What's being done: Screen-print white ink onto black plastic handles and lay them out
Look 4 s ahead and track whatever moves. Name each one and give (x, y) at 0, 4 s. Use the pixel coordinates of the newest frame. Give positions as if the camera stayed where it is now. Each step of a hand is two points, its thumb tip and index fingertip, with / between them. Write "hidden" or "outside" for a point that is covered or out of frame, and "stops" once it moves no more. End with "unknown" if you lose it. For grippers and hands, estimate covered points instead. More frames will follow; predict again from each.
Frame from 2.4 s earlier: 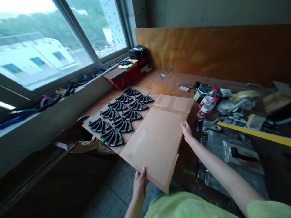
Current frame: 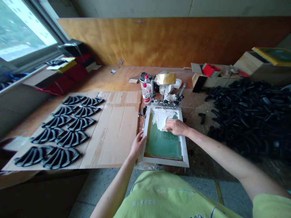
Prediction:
yellow-edged screen printing frame: (164, 136) (169, 125)
small wooden squeegee: (166, 127) (165, 102)
left hand: (146, 136)/(145, 132) (134, 117)/(144, 118)
right hand: (167, 127)/(166, 129) (183, 119)/(181, 117)

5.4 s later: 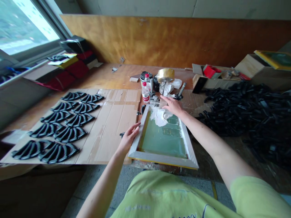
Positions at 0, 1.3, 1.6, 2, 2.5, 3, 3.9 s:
yellow-edged screen printing frame: (163, 134) (170, 104) (170, 104) (174, 104) (162, 134) (161, 135) (173, 102)
small wooden squeegee: (163, 103) (164, 95) (164, 95) (164, 95) (164, 95) (164, 126) (164, 101)
black plastic handle: hidden (188, 128) (175, 126) (161, 124) hidden hidden (164, 124)
left hand: (139, 128)/(141, 125) (122, 140)/(120, 148) (122, 126)/(124, 133) (134, 100)/(140, 106) (142, 135)/(139, 128) (143, 135)/(141, 131) (133, 102)/(141, 102)
right hand: (163, 106)/(162, 96) (194, 134)/(189, 134) (172, 123)/(171, 123) (158, 123)/(155, 119) (173, 110)/(174, 102) (165, 125)/(164, 127) (177, 117)/(177, 115)

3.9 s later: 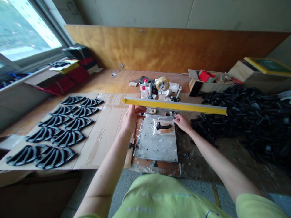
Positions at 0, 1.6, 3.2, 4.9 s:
yellow-edged screen printing frame: (171, 105) (163, 129) (170, 107) (164, 131)
left hand: (133, 104)/(140, 104) (133, 120)/(141, 121) (133, 104)/(140, 105) (135, 124)/(140, 123)

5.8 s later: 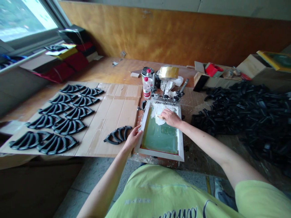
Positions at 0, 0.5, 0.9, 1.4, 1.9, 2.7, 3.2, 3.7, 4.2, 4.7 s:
yellow-edged screen printing frame: (161, 129) (163, 129) (174, 100) (174, 107) stops
small wooden squeegee: (162, 117) (165, 92) stops
black plastic handle: hidden hidden (165, 119) (125, 139) hidden hidden hidden hidden hidden hidden
bunch of black plastic handles: hidden hidden hidden (116, 135) (115, 137) (113, 130) (115, 88) (110, 85) stops
left hand: (142, 131)/(141, 126) (138, 120)/(140, 118) (137, 97)/(144, 99) (123, 138)/(126, 141) unknown
right hand: (164, 118)/(163, 119) (170, 99)/(170, 90) (170, 121)/(170, 118) (125, 142)/(125, 141) (122, 138)/(124, 135) (118, 133)/(119, 130) (115, 93)/(117, 92) (113, 90)/(114, 86) (132, 111)/(131, 110) (213, 135)/(218, 135)

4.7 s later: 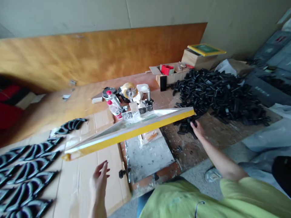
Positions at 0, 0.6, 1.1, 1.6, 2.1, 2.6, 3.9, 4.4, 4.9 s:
yellow-edged screen printing frame: (134, 127) (134, 127) (145, 118) (147, 135) (148, 145) (149, 146) (135, 116) (145, 112) (151, 143)
small wooden squeegee: (134, 109) (134, 109) (134, 109) (134, 109) (145, 135) (145, 137) (131, 117) stops
black plastic handle: (194, 125) (170, 127) (145, 136) hidden hidden hidden (107, 176) (104, 183) (104, 183)
black plastic handle: hidden hidden hidden hidden hidden hidden (174, 128) (144, 136) hidden
left hand: (108, 162)/(107, 161) (117, 157)/(117, 155) (96, 133)/(106, 132) unknown
right hand: (193, 123)/(196, 120) (168, 128)/(168, 126) (146, 139)/(142, 135) (155, 115)/(153, 109) (146, 134)/(146, 136) (146, 135)/(143, 135) (174, 124)/(176, 125) (148, 136)/(144, 136) unknown

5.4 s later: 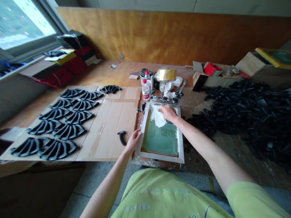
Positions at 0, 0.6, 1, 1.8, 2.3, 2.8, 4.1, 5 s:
yellow-edged screen printing frame: (162, 131) (162, 132) (167, 123) (172, 102) (172, 102) (165, 130) (164, 129) (164, 100)
small wooden squeegee: (162, 110) (164, 122) (168, 97) stops
black plastic handle: hidden hidden hidden (187, 128) (170, 118) hidden hidden (110, 147)
left hand: (142, 133)/(142, 130) (142, 132)/(142, 129) (135, 115)/(140, 113) (120, 138)/(123, 145) (126, 118)/(127, 122) (136, 122)/(142, 122) (136, 124)/(140, 122) (113, 145)/(119, 149)
right hand: (163, 113)/(161, 113) (164, 122)/(162, 121) (180, 101)/(179, 97) (185, 131)/(187, 129) (172, 122)/(171, 119) (180, 114)/(178, 111) (171, 99)/(172, 91) (187, 127)/(183, 126)

